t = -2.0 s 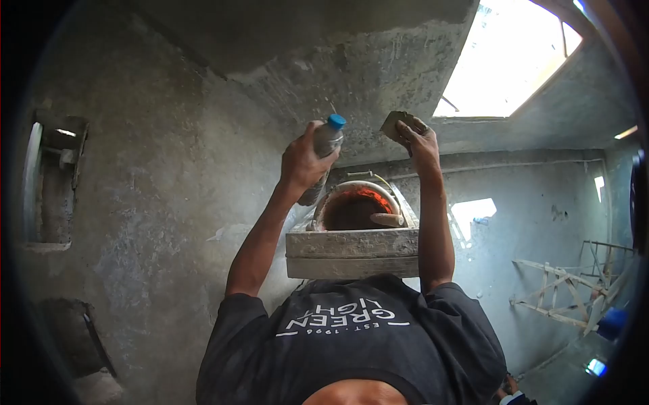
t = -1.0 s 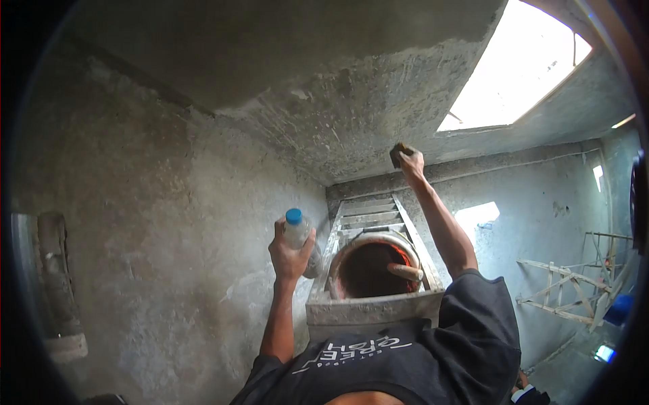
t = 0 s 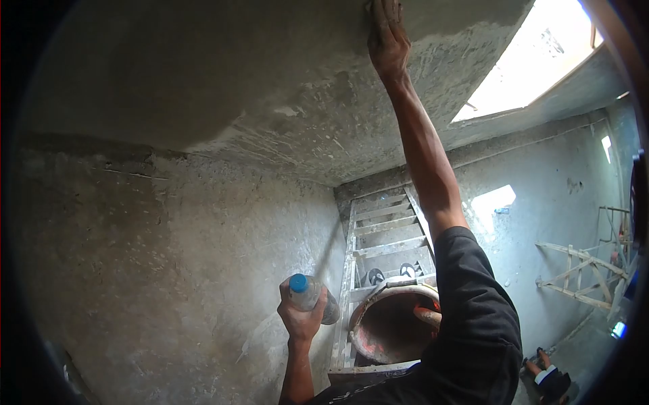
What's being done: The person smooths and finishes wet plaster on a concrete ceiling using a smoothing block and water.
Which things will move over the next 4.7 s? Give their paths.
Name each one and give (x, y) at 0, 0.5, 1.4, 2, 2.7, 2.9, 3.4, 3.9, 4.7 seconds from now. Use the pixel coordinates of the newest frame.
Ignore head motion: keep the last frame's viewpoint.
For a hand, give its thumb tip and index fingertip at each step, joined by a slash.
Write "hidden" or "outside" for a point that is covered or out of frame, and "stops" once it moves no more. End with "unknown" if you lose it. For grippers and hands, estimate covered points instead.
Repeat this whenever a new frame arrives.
clear plastic water bottle with blue cap: (310, 298) (311, 293) (316, 293) (319, 292) (322, 292) (319, 294) (314, 294) (309, 301) (346, 382)
small plaster-stained smoothing block: (379, 10) (384, 20) (395, 18) (386, 31) (379, 43) (376, 31) (390, 20) (349, 128) (386, 352)
left hand: (326, 289)/(303, 284) (325, 286)/(303, 281) (330, 286)/(308, 279) (332, 286)/(309, 278) (335, 286)/(311, 277) (333, 286)/(308, 277) (328, 287)/(304, 279) (323, 292)/(299, 284) (354, 394)/(356, 343)
right hand: (384, 18)/outside (384, 32)/(386, 10) (392, 42)/(394, 20) (387, 43)/(389, 23) (368, 59)/(380, 32) (367, 46)/(396, 21) (383, 42)/(411, 26) (365, 128)/(355, 114) (408, 350)/(393, 320)

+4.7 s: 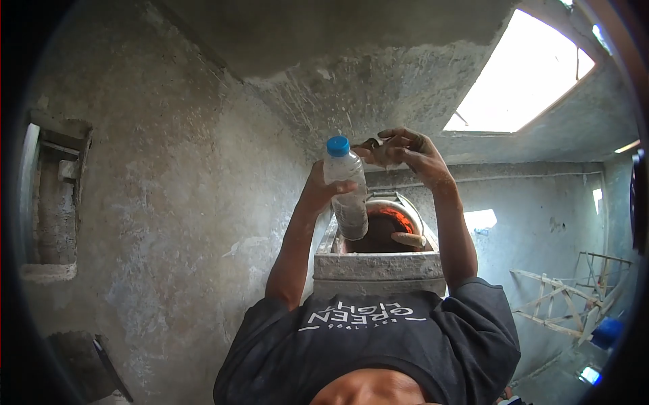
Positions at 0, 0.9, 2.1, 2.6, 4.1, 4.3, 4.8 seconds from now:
clear plastic water bottle with blue cap: (346, 187) (361, 211) (365, 228) (352, 229) (286, 205) (295, 202) (331, 184)
small plaster-stained smoothing block: (377, 153) (403, 168) (396, 181) (391, 198) (378, 209) (363, 205) (377, 186)
left hand: (353, 187)/(358, 152) (370, 213)/(367, 167) (373, 233)/(377, 182) (360, 236)/(375, 189) (297, 205)/(289, 187) (308, 203)/(294, 187) (340, 164)/(336, 156)
right hand: (391, 151)/(382, 135) (429, 169)/(426, 160) (406, 178)/(403, 173) (400, 198)/(399, 162) (375, 208)/(374, 203) (359, 203)/(356, 201) (375, 182)/(373, 180)

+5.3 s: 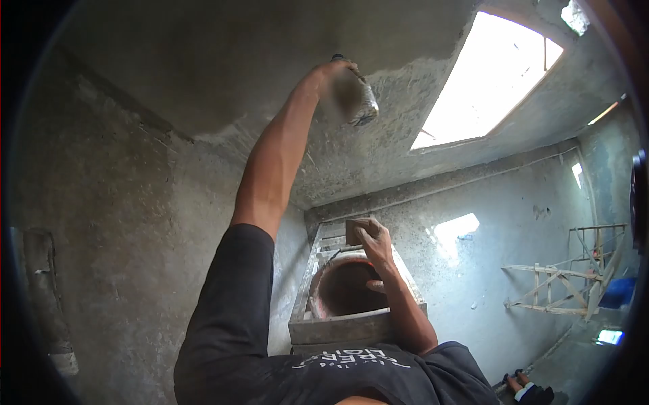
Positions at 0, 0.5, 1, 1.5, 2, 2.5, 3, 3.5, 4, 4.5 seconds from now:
clear plastic water bottle with blue cap: (354, 93) (342, 89) (382, 93) (299, 187) (278, 251) (275, 251) (277, 248) (273, 250) (272, 251) (278, 251)
small plaster-stained smoothing block: (359, 231) (357, 233) (358, 232) (367, 221) (370, 62) (344, 71) (350, 78) (335, 63) (344, 67) (341, 60)
left hand: (359, 63)/(357, 72) (335, 68)/(337, 71) (393, 68)/(387, 77) (303, 177)/(293, 171) (291, 251)/(275, 241) (289, 252)/(273, 241) (292, 250)/(275, 235) (287, 252)/(269, 239) (287, 252)/(273, 240) (292, 253)/(276, 238)
right hand: (357, 228)/(355, 223) (356, 230)/(354, 224) (358, 229)/(356, 223) (365, 215)/(363, 211) (366, 62)/(370, 52) (340, 79)/(347, 67) (345, 78)/(348, 67) (332, 69)/(342, 58) (339, 71)/(346, 61) (339, 67)/(338, 53)

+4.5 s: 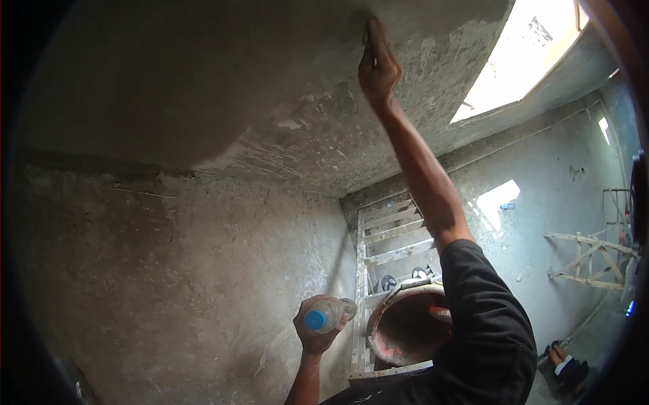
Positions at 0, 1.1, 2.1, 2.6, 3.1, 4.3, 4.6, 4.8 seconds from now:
clear plastic water bottle with blue cap: (329, 315) (332, 317) (341, 310) stops
small plaster-stained smoothing block: (371, 29) (412, 33) (386, 41) (387, 40) (376, 43) (377, 69) (378, 58) (383, 61)
left hand: (347, 316)/(324, 298) (350, 318)/(328, 300) (360, 312)/(338, 293) (366, 310)/(347, 291) stops
right hand: (370, 40)/(366, 20) (415, 34)/(423, 21) (383, 50)/(388, 35) (389, 47)/(392, 31) (387, 53)/(380, 37) (376, 81)/(374, 64) (381, 68)/(375, 53) (384, 68)/(383, 52)

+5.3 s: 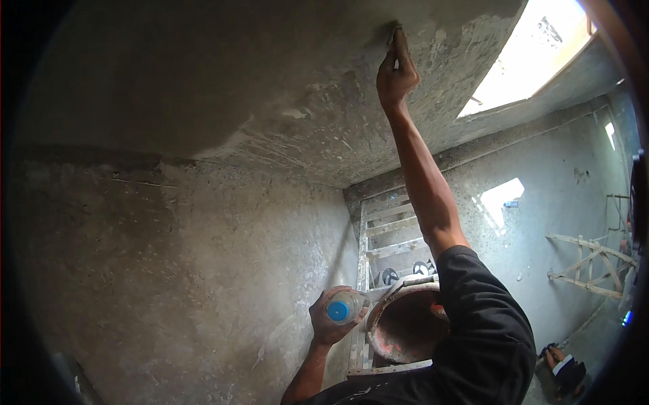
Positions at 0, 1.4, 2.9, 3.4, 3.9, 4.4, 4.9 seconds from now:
small plaster-stained smoothing block: (396, 36) (400, 81) (434, 35) (428, 40) (403, 36) (410, 37) (420, 27)
right hand: (391, 46)/(393, 31) (399, 78)/(398, 70) (432, 41)/(435, 26) (424, 44)/(428, 29) (401, 47)/(400, 30) (408, 45)/(411, 30) (424, 37)/(426, 22)

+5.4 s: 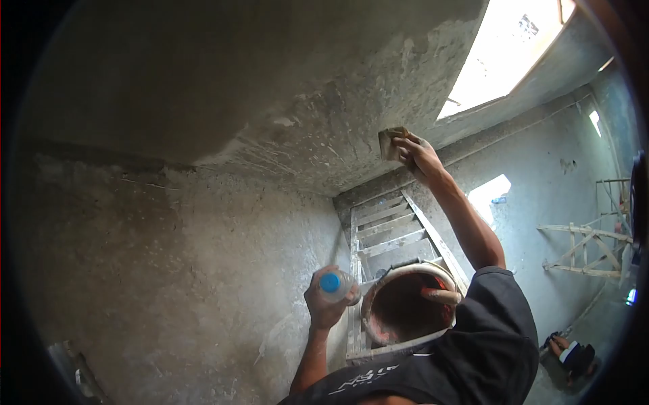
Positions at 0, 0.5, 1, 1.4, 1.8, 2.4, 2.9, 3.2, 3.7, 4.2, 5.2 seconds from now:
clear plastic water bottle with blue cap: (338, 287) (387, 306) (396, 276) (400, 278) (389, 302) (348, 281) (335, 277) (336, 282) stops
small plaster-stained smoothing block: (393, 144) (437, 243) (434, 237) (455, 233) (514, 241) (442, 170) (392, 33) (396, 68) (402, 48) (396, 67) (392, 66)
left hand: (356, 291)/(336, 274) (411, 301)/(391, 279) (405, 275)/(398, 253) (416, 273)/(407, 251) (412, 295)/(393, 282) (364, 276)/(340, 268) (351, 273)/(327, 265) (349, 278)/(329, 272) (352, 277)/(331, 270) stops
right hand: (398, 141)/(392, 133) (444, 236)/(439, 227) (430, 237)/(432, 216) (451, 227)/(448, 220) (504, 232)/(506, 232) (434, 168)/(435, 165) (390, 43)/(390, 28) (393, 69)/(394, 59) (394, 54)/(395, 43) (394, 62)/(392, 61) (388, 67)/(384, 60)

